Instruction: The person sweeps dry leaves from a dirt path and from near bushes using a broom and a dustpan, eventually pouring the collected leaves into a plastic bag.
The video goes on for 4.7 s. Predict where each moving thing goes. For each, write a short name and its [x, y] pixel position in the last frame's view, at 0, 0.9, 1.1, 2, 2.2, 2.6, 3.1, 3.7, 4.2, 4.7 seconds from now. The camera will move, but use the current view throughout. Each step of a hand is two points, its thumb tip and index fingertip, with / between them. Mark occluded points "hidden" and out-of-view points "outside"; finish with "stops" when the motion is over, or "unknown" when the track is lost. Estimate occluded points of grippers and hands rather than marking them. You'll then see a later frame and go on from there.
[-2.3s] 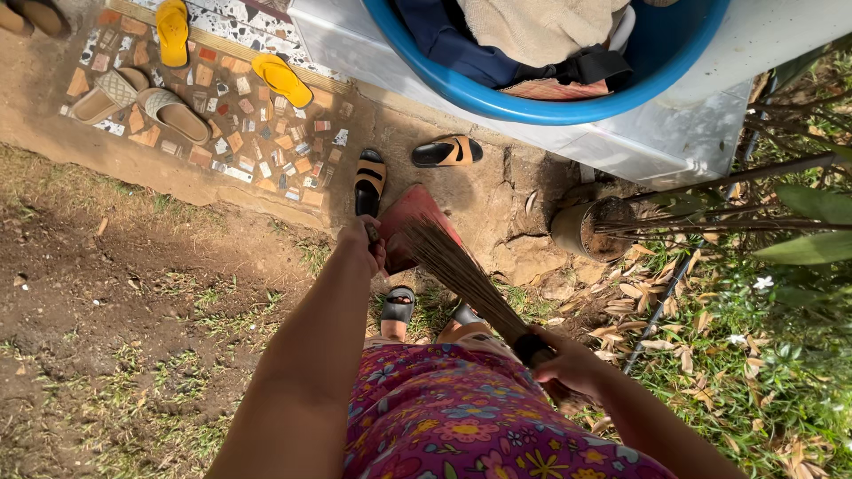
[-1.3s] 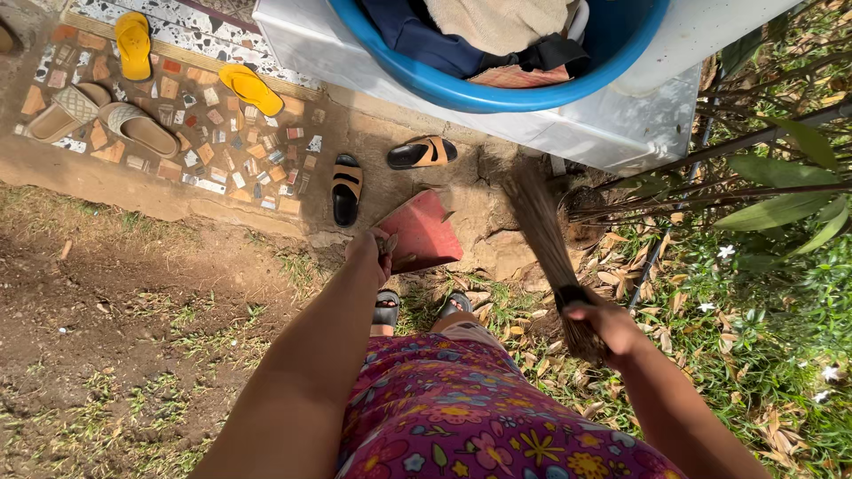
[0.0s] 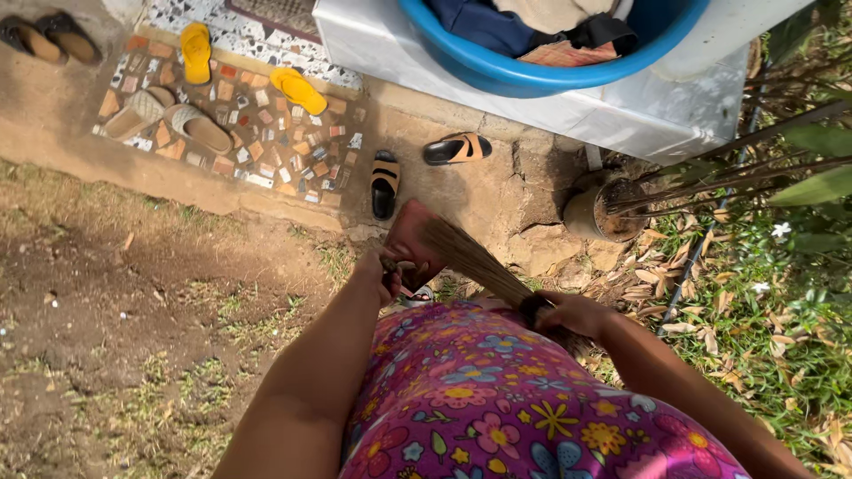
stick broom: [495, 277] [649, 440] [650, 388] [587, 389] [518, 398] [547, 426] [505, 382] [533, 364] outside outside
red dustpan with wooden handle: [413, 242] [506, 306] [514, 335] [483, 332] [477, 330] [475, 337] [467, 336] [464, 338] [480, 350] [543, 377]
pile of dry leaves: hidden [486, 319] [495, 346] [468, 337] [461, 337] [458, 344] [450, 344] [450, 344] [467, 356] [531, 373]
left hand: [392, 253]/[400, 262] [420, 357]/[420, 357] [440, 371]/[436, 376] [460, 376]/[456, 379] [462, 373]/[457, 377] [430, 379]/[429, 383] [444, 373]/[442, 376] [435, 372]/[432, 375] [419, 388]/[415, 391] [504, 402]/[498, 399]
right hand: [539, 327]/[531, 299] outside [634, 460]/[662, 426] [569, 470]/[599, 435] outside/[532, 441] outside/[575, 478] [486, 457]/[513, 416] [503, 443]/[534, 409] outside outside

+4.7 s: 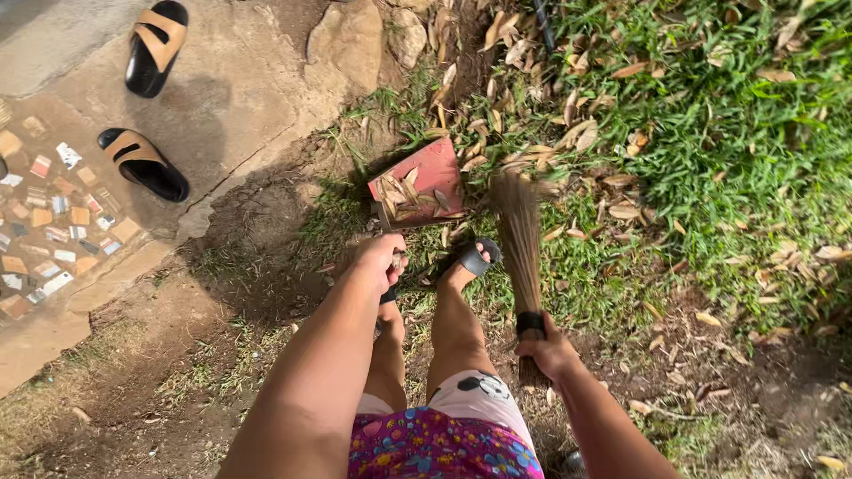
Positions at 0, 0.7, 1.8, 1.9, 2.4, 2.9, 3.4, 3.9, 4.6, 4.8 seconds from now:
stick broom: [524, 273] [577, 221] [537, 268] [578, 257] [451, 297] [572, 277] [457, 334] [485, 315] [511, 390] [521, 408]
red dustpan with wooden handle: [418, 186] [437, 171] [418, 182] [419, 184] [397, 201] [396, 221] [384, 219] [371, 221] [382, 273] [380, 292]
pile of dry leaves: [403, 194] [428, 183] [418, 193] [422, 193] [387, 208] [389, 228] [372, 223] [365, 225] [380, 281] [379, 303]
left hand: [405, 245]/[397, 250] [403, 226]/[400, 228] [392, 246]/[390, 250] [378, 254]/[377, 261] [391, 267]/[386, 272] [372, 266]/[369, 272] [357, 272]/[355, 277] [346, 276]/[341, 282] [324, 325]/[323, 329] [328, 347]/[329, 352]
right hand: [520, 352]/[545, 310] [574, 301]/[597, 265] [592, 372]/[594, 304] [615, 360]/[630, 293] [479, 390]/[490, 337] [569, 347]/[585, 307] [493, 449]/[504, 381] [461, 375]/[479, 346] outside/[566, 433] outside/[587, 458]

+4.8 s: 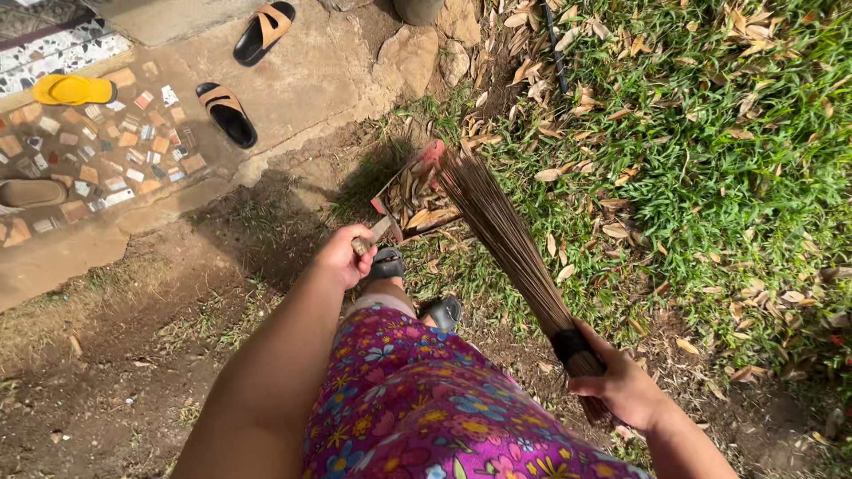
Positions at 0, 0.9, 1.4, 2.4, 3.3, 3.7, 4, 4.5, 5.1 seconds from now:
stick broom: [526, 273] [460, 285] [380, 299] [454, 233] [445, 244] [462, 191] [399, 258] [437, 238] [461, 270]
red dustpan with wooden handle: [419, 193] [334, 167] [298, 236] [373, 193] [370, 180] [371, 185] [362, 189] [344, 191] [334, 197]
pile of dry leaves: [417, 202] [328, 174] [295, 242] [371, 198] [371, 187] [372, 191] [351, 197] [339, 197] [328, 205]
left hand: [369, 231]/[367, 238] [228, 253]/[232, 257] [256, 282]/[256, 285] [343, 247]/[346, 254] [366, 219]/[367, 218] [359, 224]/[360, 224] [329, 252]/[322, 238] [329, 250]/[319, 236] [282, 268]/[281, 249]
right hand: [568, 392]/[575, 319] [455, 347]/[482, 321] [363, 353]/[394, 331] [465, 301]/[480, 264] [473, 312]/[482, 269] [459, 244]/[476, 216] [412, 333]/[429, 287] [421, 285]/[433, 284] [466, 345]/[489, 304]

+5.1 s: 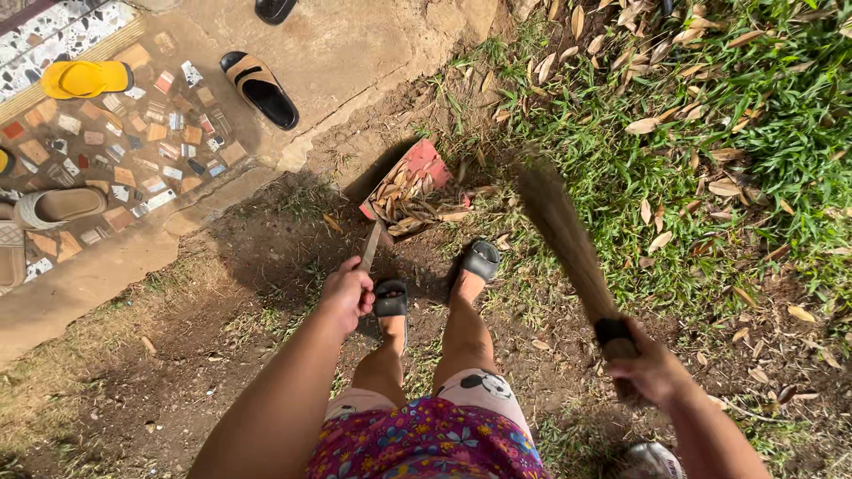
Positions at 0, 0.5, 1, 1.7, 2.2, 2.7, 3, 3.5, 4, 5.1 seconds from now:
stick broom: [583, 273] [454, 284] [557, 330] [476, 345] [424, 323] [472, 368] [474, 283] [373, 405] [406, 301] [326, 390]
red dustpan with wooden handle: [415, 190] [400, 202] [376, 239] [370, 245] [368, 248] [353, 275] [319, 291] [307, 298] [260, 322] [263, 313]
pile of dry leaves: [409, 201] [394, 208] [374, 246] [370, 251] [361, 255] [353, 284] [317, 298] [296, 305] [260, 330] [258, 325]
left hand: [368, 284]/[359, 258] [374, 279]/[375, 258] [322, 336]/[328, 311] [351, 316]/[353, 300] [344, 306]/[350, 294] [300, 385]/[304, 359] [294, 377]/[296, 356] [272, 378]/[276, 354] [209, 429]/[219, 399] [251, 379]/[257, 378]
right hand: [604, 370]/[621, 314] [454, 363]/[483, 313] [573, 431]/[600, 375] [512, 445]/[520, 380] [438, 405]/[454, 351] outside/[523, 403] [470, 360]/[499, 314] outside/[427, 450] [400, 360]/[421, 331] outside/[380, 426]

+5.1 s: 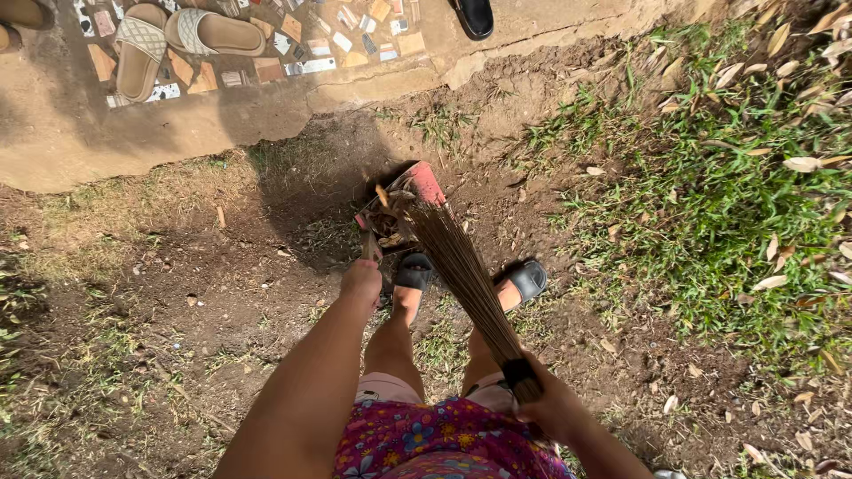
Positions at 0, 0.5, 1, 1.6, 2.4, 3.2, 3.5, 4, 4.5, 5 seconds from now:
stick broom: [479, 299] [650, 242] [544, 299] [455, 292] [426, 304] [444, 263] [362, 351] [368, 276] [393, 373] [317, 375]
red dustpan with wooden handle: [403, 209] [429, 207] [428, 206] [399, 214] [362, 245] [304, 281] [302, 272] [306, 269] [294, 278] [293, 289]
pile of dry leaves: [394, 220] [426, 214] [424, 215] [396, 221] [360, 255] [301, 290] [296, 283] [306, 278] [293, 286] [280, 299]
left hand: [373, 270]/[374, 272] [402, 259]/[409, 260] [413, 256]/[405, 248] [375, 279]/[375, 267] [346, 297]/[352, 299] [257, 367]/[260, 366] [285, 343]/[281, 357] [287, 339]/[287, 343] [268, 341]/[274, 348] [267, 361]/[261, 372]
right hand: [523, 415]/[530, 352] [614, 297]/[637, 280] [582, 404]/[595, 342] [448, 338]/[446, 333] [435, 375]/[443, 336] [438, 340]/[453, 311] [398, 448]/[411, 384] [378, 359]/[396, 309] [402, 462]/[433, 408] [327, 471]/[346, 421]

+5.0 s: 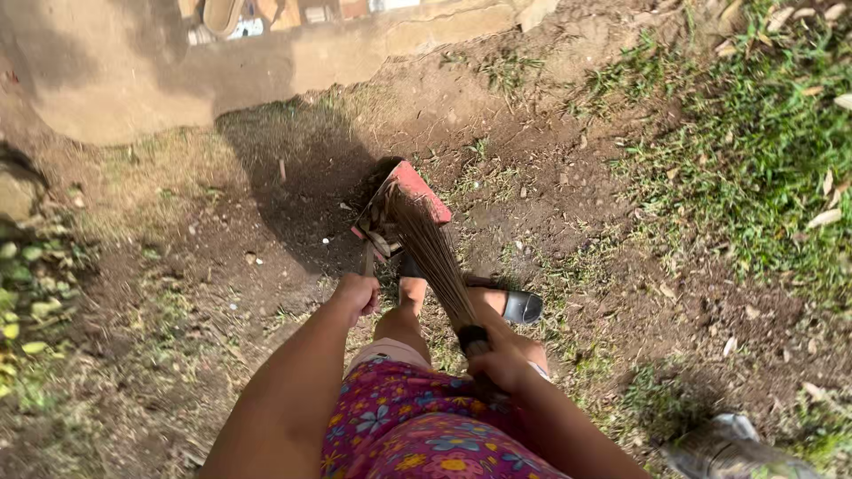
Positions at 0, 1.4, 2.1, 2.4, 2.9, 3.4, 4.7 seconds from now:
stick broom: [446, 282] outside [847, 396] outside outside outside outside
red dustpan with wooden handle: [402, 210] outside outside outside outside outside outside
pile of dry leaves: [389, 221] outside outside outside outside outside outside
left hand: [376, 284]/[374, 293] [790, 230]/[784, 235] [845, 287]/[844, 289] outside/[851, 290] outside outside outside
right hand: [471, 370]/[476, 328] outside [838, 406]/[812, 405] outside outside outside outside

